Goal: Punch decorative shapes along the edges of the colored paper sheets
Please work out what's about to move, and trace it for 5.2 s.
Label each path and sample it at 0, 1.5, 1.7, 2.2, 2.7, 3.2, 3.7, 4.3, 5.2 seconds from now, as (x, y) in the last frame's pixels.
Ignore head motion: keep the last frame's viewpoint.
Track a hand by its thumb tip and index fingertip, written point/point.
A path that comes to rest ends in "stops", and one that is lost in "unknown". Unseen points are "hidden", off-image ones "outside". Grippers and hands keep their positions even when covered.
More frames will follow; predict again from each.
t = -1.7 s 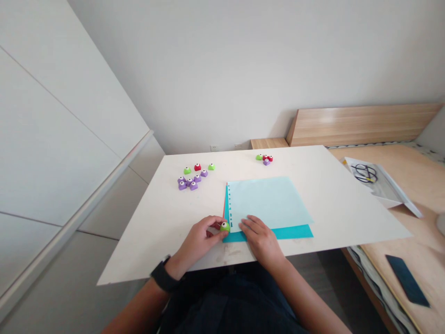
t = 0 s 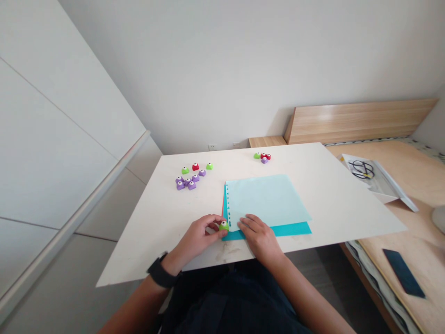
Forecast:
small green craft punch: (224, 226) (227, 228) (228, 229) (229, 231) (230, 231) (232, 230) (230, 232) (212, 220) (226, 223)
left hand: (227, 232)/(226, 223) (228, 234)/(229, 223) (229, 236)/(229, 223) (224, 240)/(230, 232) (222, 238)/(231, 231) (226, 235)/(235, 232) (229, 237)/(233, 233) (211, 225)/(214, 211) (227, 225)/(227, 221)
right hand: (247, 232)/(237, 224) (245, 234)/(236, 226) (244, 235)/(236, 227) (243, 234)/(236, 227) (241, 236)/(235, 228) (242, 235)/(235, 228) (242, 235)/(235, 229) (243, 234)/(235, 227) (235, 229)/(229, 227)

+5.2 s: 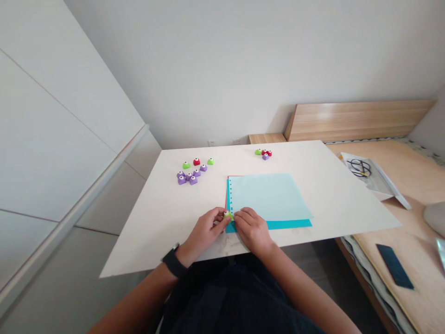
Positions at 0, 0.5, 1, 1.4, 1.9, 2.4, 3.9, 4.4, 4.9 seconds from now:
small green craft punch: (229, 216) (227, 217) (228, 217) (229, 217) (229, 217) (229, 219) (226, 220) (214, 206) (210, 186)
light blue paper sheet: (268, 198) (266, 197) (265, 196) (260, 193) stops
left hand: (230, 219)/(230, 214) (228, 221)/(229, 214) (229, 220)/(230, 214) (229, 221)/(231, 213) (230, 221)/(232, 216) (230, 222)/(232, 213) (228, 224)/(231, 218) (216, 210)/(216, 203) (206, 186)/(208, 181)
right hand: (237, 223)/(232, 221) (236, 222)/(232, 223) (236, 222)/(230, 217) (233, 223)/(229, 212) (235, 225)/(234, 221) (237, 224)/(234, 221) (240, 225)/(232, 223) (239, 225)/(232, 219) (216, 185)/(213, 180)

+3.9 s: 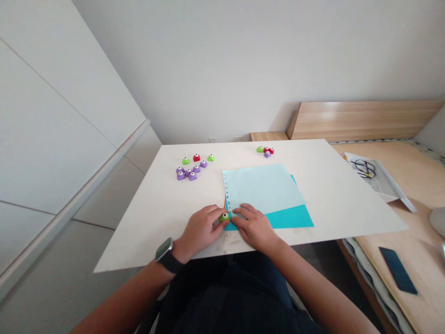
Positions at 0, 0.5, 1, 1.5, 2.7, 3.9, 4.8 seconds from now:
small green craft punch: (225, 218) (212, 203) (208, 182) (190, 169) (190, 174) (203, 174) (192, 173)
left hand: (226, 222)/(230, 215) (214, 207)/(215, 200) (205, 181)/(207, 177) (194, 173)/(192, 168) (191, 177)/(194, 168) (187, 174)/(187, 169) (194, 179)/(191, 170)
right hand: (239, 224)/(230, 221) (238, 223)/(230, 217) (215, 181)/(212, 177) (196, 170)/(194, 168) (191, 166)/(196, 175) (204, 172)/(209, 178) (195, 168)/(197, 173)

